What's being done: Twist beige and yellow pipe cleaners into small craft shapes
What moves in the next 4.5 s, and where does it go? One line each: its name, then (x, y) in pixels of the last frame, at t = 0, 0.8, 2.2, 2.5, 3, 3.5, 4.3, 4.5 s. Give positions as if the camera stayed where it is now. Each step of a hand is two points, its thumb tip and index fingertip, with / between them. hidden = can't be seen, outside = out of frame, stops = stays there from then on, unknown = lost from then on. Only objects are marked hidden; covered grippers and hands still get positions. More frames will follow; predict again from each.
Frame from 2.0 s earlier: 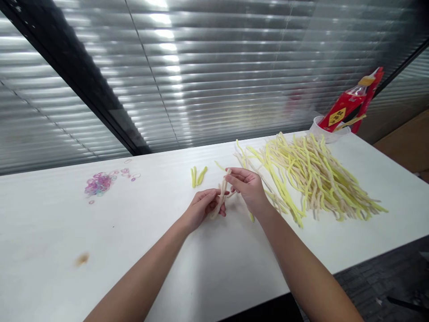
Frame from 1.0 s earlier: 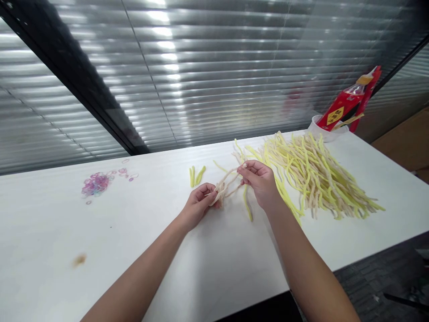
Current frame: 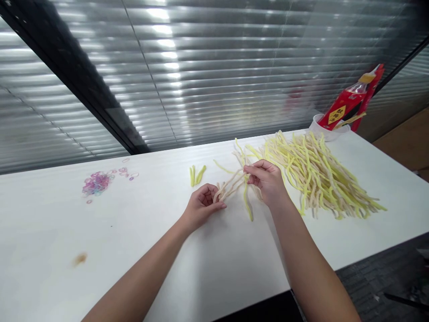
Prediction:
left hand: (226, 205)/(218, 197) (226, 203)/(229, 202) (221, 197)/(222, 199) (220, 194)/(217, 189) (219, 192)/(219, 192) (210, 184)/(210, 189) (215, 189)/(215, 193) (219, 192)/(218, 197)
right hand: (244, 167)/(252, 170) (247, 165)/(255, 168) (246, 166)/(253, 167) (246, 164)/(251, 166) (250, 160)/(257, 166) (242, 169)/(248, 176) (227, 172)/(225, 172) (228, 173)/(228, 174)

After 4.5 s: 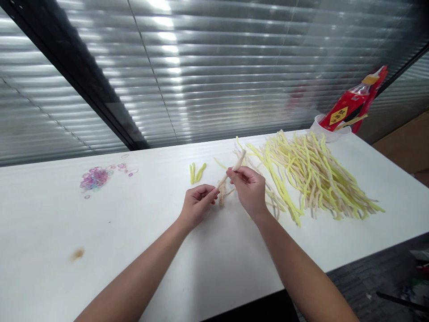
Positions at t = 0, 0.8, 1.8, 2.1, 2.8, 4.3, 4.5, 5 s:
beige pipe cleaner: (229, 174) (226, 177) (226, 178) (226, 178) (212, 182) (214, 183) (213, 177) (210, 181)
left hand: (219, 190)/(218, 195) (212, 183)/(211, 185) (208, 184)/(208, 183) (211, 185)/(210, 189) (207, 181)/(207, 178) (209, 183)/(207, 181) (208, 183)/(203, 178) (211, 192)/(208, 194)
right hand: (229, 171)/(229, 172) (229, 171)/(225, 164) (230, 169)/(229, 173) (232, 169)/(231, 173) (223, 186)/(218, 189) (221, 186)/(216, 181) (227, 183)/(223, 171) (229, 188)/(222, 189)

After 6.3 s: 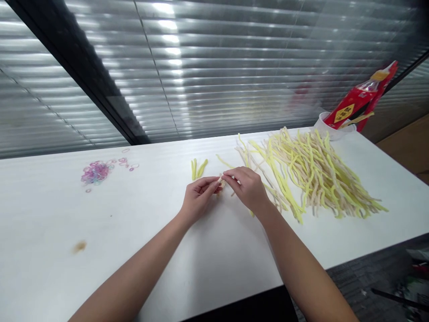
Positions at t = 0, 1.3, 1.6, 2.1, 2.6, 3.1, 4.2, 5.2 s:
beige pipe cleaner: (220, 179) (211, 172) (214, 174) (215, 177) (215, 179) (212, 175) (212, 178) (215, 179)
folded beige pipe cleaner: (223, 192) (223, 192) (223, 192) (228, 176) hidden hidden hidden (229, 193)
left hand: (219, 183)/(221, 180) (210, 179)/(206, 174) (210, 179)/(208, 173) (209, 185)/(214, 175) (205, 183)/(214, 177) (203, 178)/(209, 176) (209, 180)/(214, 179) (210, 181)/(217, 181)
right hand: (225, 177)/(223, 179) (227, 173)/(227, 163) (228, 185)/(217, 184) (234, 173)/(224, 173) (222, 181)/(220, 180) (216, 180)/(214, 169) (217, 178)/(214, 174) (220, 178)/(216, 178)

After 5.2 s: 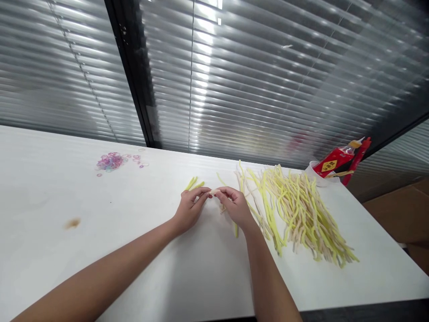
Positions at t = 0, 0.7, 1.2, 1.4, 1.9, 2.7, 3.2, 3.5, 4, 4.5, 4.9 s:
folded beige pipe cleaner: (222, 207) (222, 207) (222, 207) (222, 207) (222, 207) (222, 207) (222, 207) (222, 207) (221, 197) (223, 192) (222, 191)
left hand: (209, 192)/(214, 195) (213, 198)/(213, 189) (213, 198)/(216, 199) (213, 198)/(215, 200) (211, 196)/(213, 197) (212, 198)/(216, 199) (214, 201)/(217, 203) (215, 201)/(218, 203) (207, 192)/(208, 187) (205, 204)/(212, 207) (205, 201)/(210, 205)
right hand: (218, 192)/(213, 192) (218, 195)/(218, 187) (217, 196)/(218, 196) (217, 196)/(216, 197) (216, 195)/(214, 188) (216, 195)/(215, 194) (216, 199)/(217, 201) (217, 195)/(219, 199) (218, 197)/(223, 192) (223, 194)/(223, 199) (221, 193)/(222, 197)

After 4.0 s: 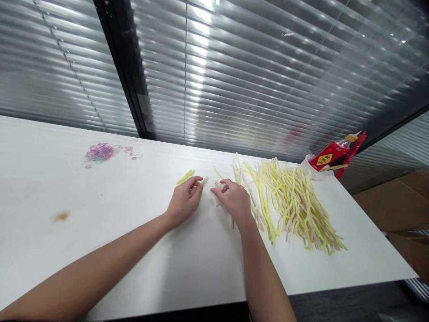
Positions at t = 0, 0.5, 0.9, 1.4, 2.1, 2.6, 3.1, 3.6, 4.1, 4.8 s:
folded beige pipe cleaner: (217, 190) (219, 185) (218, 183) (212, 185) (210, 186) (210, 186) (210, 184) (210, 185) (208, 185) (208, 194)
left hand: (203, 185)/(204, 180) (201, 197)/(207, 200) (200, 194)/(206, 197) (206, 191)/(210, 182) (207, 190)/(211, 195) (208, 190)/(207, 199) (205, 187)/(207, 191) (206, 188)/(208, 192) (205, 186)/(207, 192) (209, 195)/(207, 206)
right hand: (213, 189)/(219, 185) (219, 187)/(219, 191) (217, 186)/(218, 190) (213, 185)/(211, 186) (214, 186)/(208, 186) (214, 186)/(209, 177) (217, 179)/(213, 180) (215, 183)/(214, 183) (211, 186)/(210, 179) (209, 194)/(210, 194)

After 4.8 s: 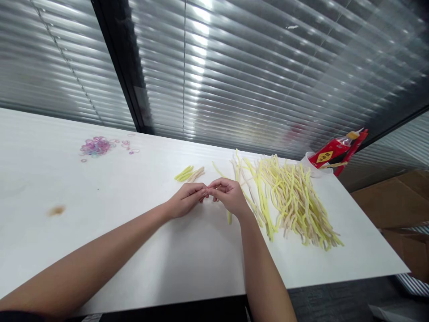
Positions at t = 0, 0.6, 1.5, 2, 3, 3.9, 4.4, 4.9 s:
beige pipe cleaner: (197, 174) (197, 174) (204, 172) (207, 177) (209, 184) stops
left hand: (207, 191)/(205, 202) (204, 187)/(208, 193) (198, 183)/(205, 179) (202, 185)/(205, 177) (203, 188)/(207, 193) (206, 188)/(211, 195) (207, 186)/(212, 185) (207, 186)/(211, 190)
right hand: (207, 190)/(208, 190) (207, 183)/(209, 188) (214, 180)/(213, 176) (215, 176)/(215, 173) (209, 186)/(211, 178) (210, 182)/(211, 187) (216, 176)/(212, 176) (217, 178)/(213, 178)

